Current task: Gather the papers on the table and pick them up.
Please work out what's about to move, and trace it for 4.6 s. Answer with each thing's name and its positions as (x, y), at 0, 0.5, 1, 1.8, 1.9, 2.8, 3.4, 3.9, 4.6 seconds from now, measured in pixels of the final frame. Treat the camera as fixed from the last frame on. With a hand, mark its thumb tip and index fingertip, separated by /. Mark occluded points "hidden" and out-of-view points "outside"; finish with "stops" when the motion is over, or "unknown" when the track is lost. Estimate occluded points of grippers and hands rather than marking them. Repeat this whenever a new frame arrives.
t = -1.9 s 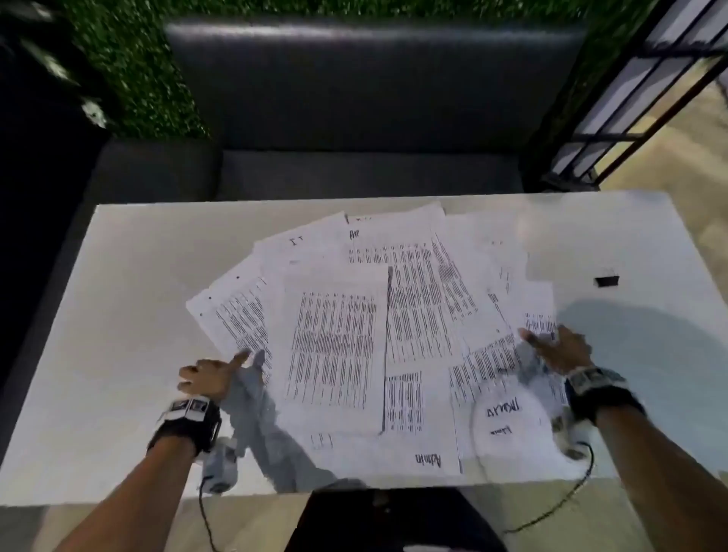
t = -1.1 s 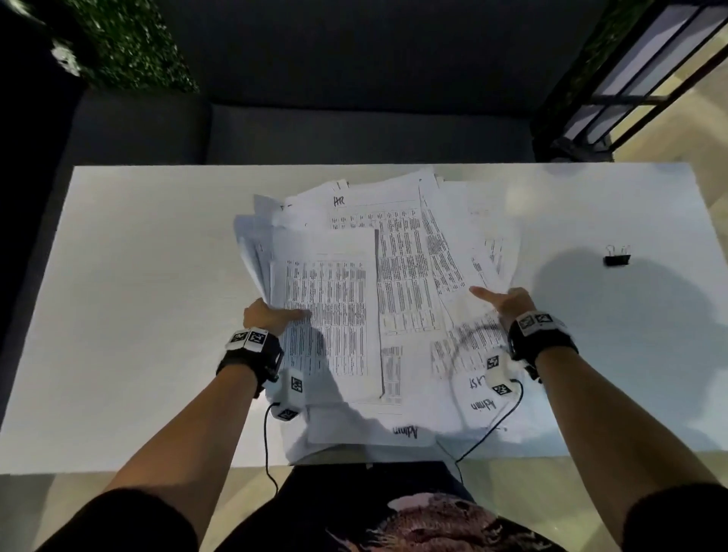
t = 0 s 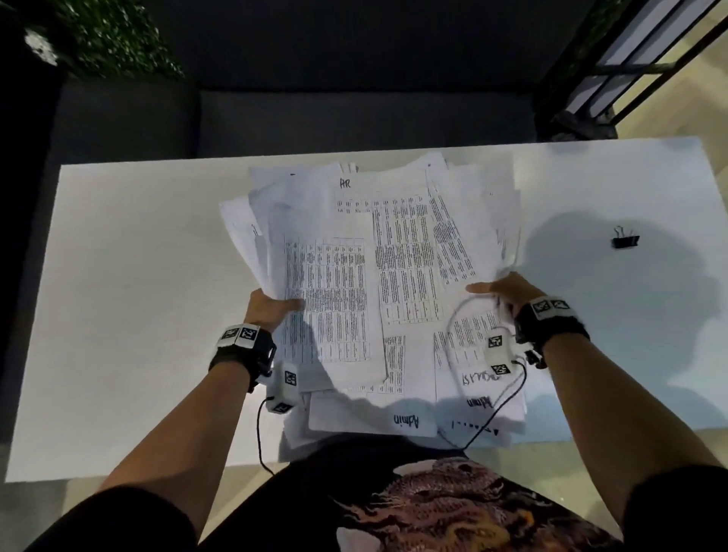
stack of printed white papers: (381, 296) (409, 268) (431, 248) (369, 283) (369, 282) (378, 296) (376, 282) (399, 135) (452, 128)
left hand: (307, 305)/(287, 300) (283, 296)/(263, 291) (308, 287)/(295, 281) (327, 280)/(303, 279) (320, 288)/(303, 281) (341, 278)/(317, 267) (342, 288)/(324, 279) (336, 179)/(330, 154) (375, 200)/(346, 195)
right hand: (466, 290)/(486, 294) (538, 265)/(553, 256) (526, 229)/(530, 215) (402, 260)/(417, 267) (427, 255)/(452, 247) (410, 275)/(418, 268) (398, 272)/(422, 258) (459, 160)/(498, 147) (505, 189)/(518, 182)

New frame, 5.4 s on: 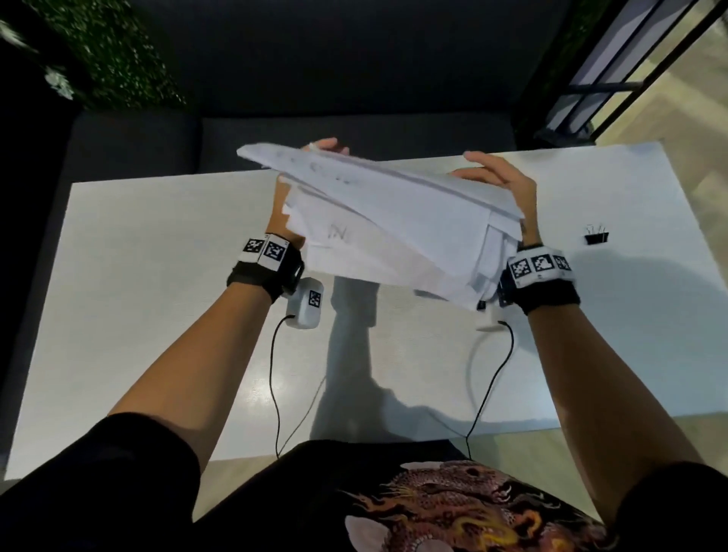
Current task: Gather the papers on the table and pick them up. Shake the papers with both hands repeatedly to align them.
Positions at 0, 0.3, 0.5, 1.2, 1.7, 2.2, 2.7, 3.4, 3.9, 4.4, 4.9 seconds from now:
stack of printed white papers: (390, 145) (383, 151) (405, 134) (411, 151) (415, 113) (404, 158) (397, 163) (394, 160) (358, 191) (342, 151) (320, 146)

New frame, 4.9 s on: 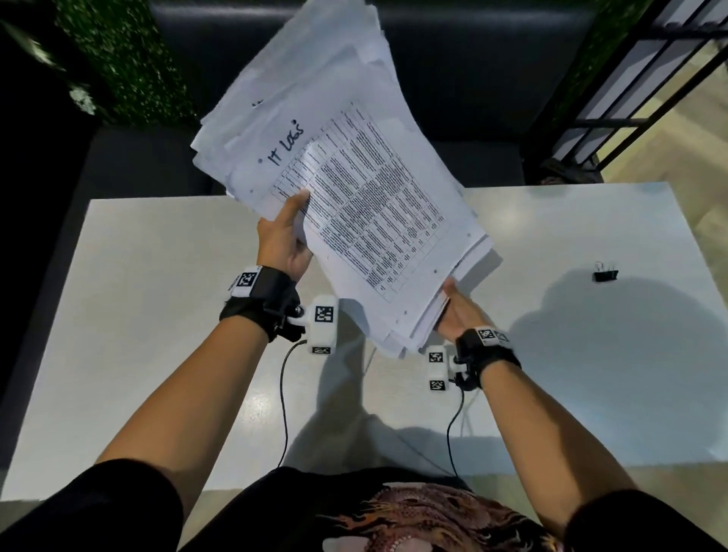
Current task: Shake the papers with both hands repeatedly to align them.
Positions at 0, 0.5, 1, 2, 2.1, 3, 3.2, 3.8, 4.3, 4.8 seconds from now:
stack of printed white papers: (341, 182) (348, 222) (362, 256) (386, 319) (387, 319) (382, 241) (415, 249) (408, 260) (366, 236) (397, 244)
left hand: (312, 199)/(307, 194) (314, 229)/(321, 224) (305, 254)/(313, 254) (317, 303)/(288, 313) (320, 301)/(296, 306) (321, 276)/(310, 259) (311, 281)/(302, 257) (310, 280)/(307, 265) (314, 274)/(298, 259) (298, 280)/(294, 253)
right hand: (432, 271)/(416, 277) (480, 275)/(437, 287) (486, 320)/(473, 323) (447, 302)/(464, 304) (446, 310)/(466, 310) (474, 281)/(481, 279) (479, 292)/(493, 293) (468, 277)/(479, 256) (449, 280)/(458, 258) (453, 282)/(467, 266)

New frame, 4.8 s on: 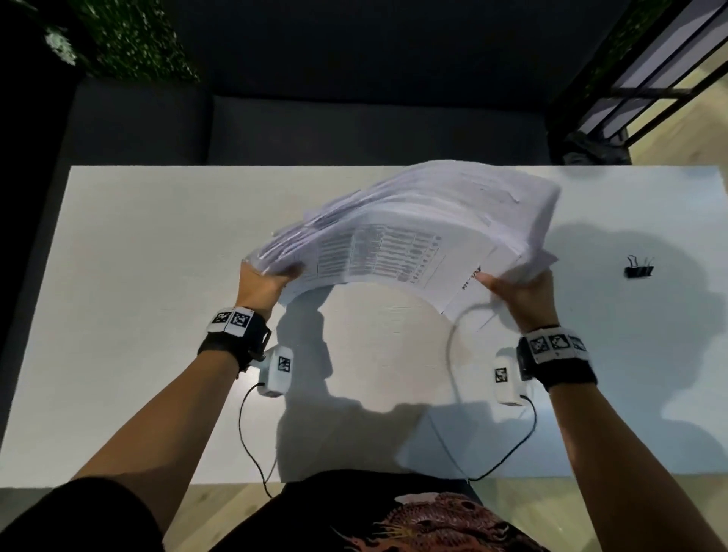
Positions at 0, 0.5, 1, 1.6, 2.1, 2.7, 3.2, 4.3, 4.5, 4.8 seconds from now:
stack of printed white papers: (415, 233) (429, 185) (430, 231) (414, 242) (387, 258) (392, 295) (402, 315) (422, 200) (451, 129) (411, 181)
left hand: (302, 270)/(298, 239) (313, 239)/(296, 214) (311, 263)/(295, 237) (333, 282)/(320, 252) (328, 307)/(318, 288) (364, 360)/(358, 359) (375, 321)/(361, 318) (393, 249)/(365, 210) (388, 183)/(333, 146) (384, 224)/(354, 197)
right hand: (476, 279)/(494, 262) (495, 244)/(524, 227) (495, 276)/(521, 257) (473, 293)/(486, 289) (498, 287)/(478, 302) (411, 315)/(432, 308) (432, 330)/(441, 304) (448, 236)/(473, 232) (484, 179)/(534, 162) (441, 240)/(461, 228)

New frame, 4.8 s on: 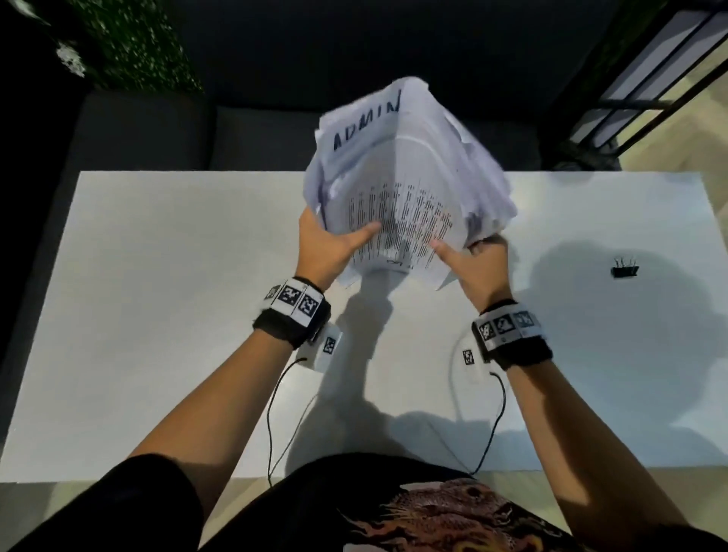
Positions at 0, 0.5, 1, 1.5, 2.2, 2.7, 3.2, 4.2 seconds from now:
stack of printed white papers: (404, 182) (405, 175) (412, 199) (423, 208) (400, 210) (393, 238) (364, 208) (393, 315)
left hand: (379, 221)/(350, 197) (365, 209)/(330, 150) (362, 221)/(350, 177) (376, 223)/(365, 186) (375, 229)/(362, 193) (383, 225)/(383, 204) (318, 206)/(305, 212) (300, 309)/(301, 304)
right hand: (432, 237)/(451, 226) (446, 222)/(465, 206) (455, 216)/(475, 189) (450, 222)/(476, 200) (416, 192)/(479, 53) (417, 219)/(411, 142) (471, 289)/(446, 305) (452, 329)/(455, 309)

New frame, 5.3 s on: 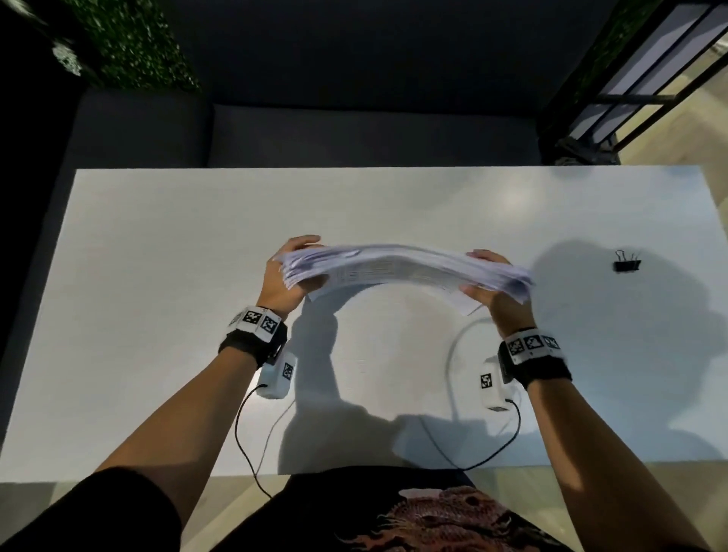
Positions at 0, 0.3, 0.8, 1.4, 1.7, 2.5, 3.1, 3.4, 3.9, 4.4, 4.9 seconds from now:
stack of printed white papers: (404, 271) (409, 256) (443, 238) (407, 204) (398, 187) (395, 208) (404, 204) (405, 208) (392, 233) (388, 228) (390, 213)
left hand: (329, 277)/(316, 249) (333, 270)/(329, 250) (375, 253)/(336, 170) (360, 207)/(352, 198) (350, 204)/(322, 168) (347, 204)/(342, 177) (360, 204)/(339, 165) (350, 177)/(328, 150) (340, 223)/(335, 194) (338, 236)/(309, 191) (345, 227)/(336, 207)
right hand: (454, 284)/(474, 263) (456, 280)/(475, 266) (489, 208)/(473, 205) (468, 191)/(481, 163) (458, 197)/(481, 162) (448, 210)/(448, 181) (464, 201)/(480, 167) (474, 183)/(498, 153) (446, 214)/(450, 195) (449, 239)/(460, 208) (438, 211)/(439, 188)

